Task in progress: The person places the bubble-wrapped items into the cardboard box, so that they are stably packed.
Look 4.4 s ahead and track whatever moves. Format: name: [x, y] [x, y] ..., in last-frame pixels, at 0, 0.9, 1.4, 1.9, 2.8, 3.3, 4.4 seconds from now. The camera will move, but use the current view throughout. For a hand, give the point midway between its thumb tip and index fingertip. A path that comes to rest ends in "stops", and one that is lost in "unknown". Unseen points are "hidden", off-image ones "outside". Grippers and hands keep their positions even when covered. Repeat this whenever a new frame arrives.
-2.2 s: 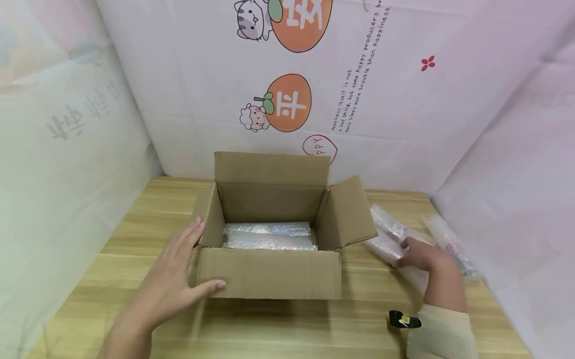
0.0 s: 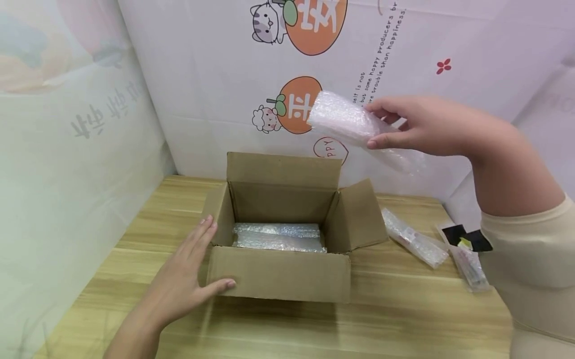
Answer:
bubble-wrapped pale pink bundle: [361, 128] [295, 163] [281, 194] [276, 211] [274, 223] [272, 224] [278, 224]
right hand: [370, 133] [300, 162] [282, 191] [280, 210] [282, 223] [281, 224] [317, 169]

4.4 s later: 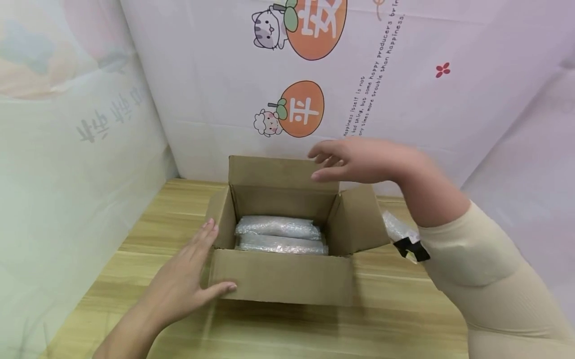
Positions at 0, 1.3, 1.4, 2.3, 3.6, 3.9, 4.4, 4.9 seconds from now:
bubble-wrapped stick with red label: [402, 232] [402, 232] [402, 232] [414, 236] [422, 198] [423, 176] [402, 143] [353, 136]
right hand: [316, 171] [417, 198] [419, 204] [417, 234] [431, 204] [438, 183] [420, 154] [374, 143]

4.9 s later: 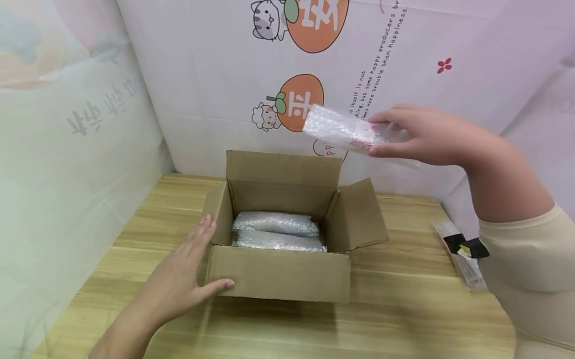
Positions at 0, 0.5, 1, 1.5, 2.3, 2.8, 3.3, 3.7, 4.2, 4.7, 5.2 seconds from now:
bubble-wrapped stick with red label: [353, 132] [301, 149] [275, 183] [271, 210] [270, 224] stops
right hand: [374, 139] [322, 152] [286, 184] [282, 210] [278, 222] [282, 223] [278, 191] [320, 158] [395, 166] [448, 184] [464, 220]

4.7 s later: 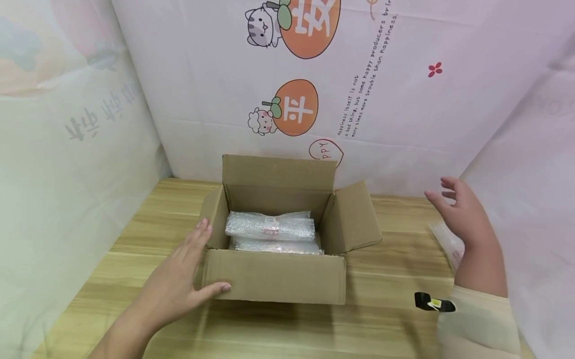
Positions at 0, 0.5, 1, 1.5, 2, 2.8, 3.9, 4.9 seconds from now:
bubble-wrapped bundle with dark end: [452, 248] [452, 248] [450, 248] [451, 248] [447, 241] [439, 186] [378, 127] [277, 191]
right hand: [441, 185] [458, 220] [459, 241] [461, 241] [456, 229] [446, 177] [380, 120] [271, 189]

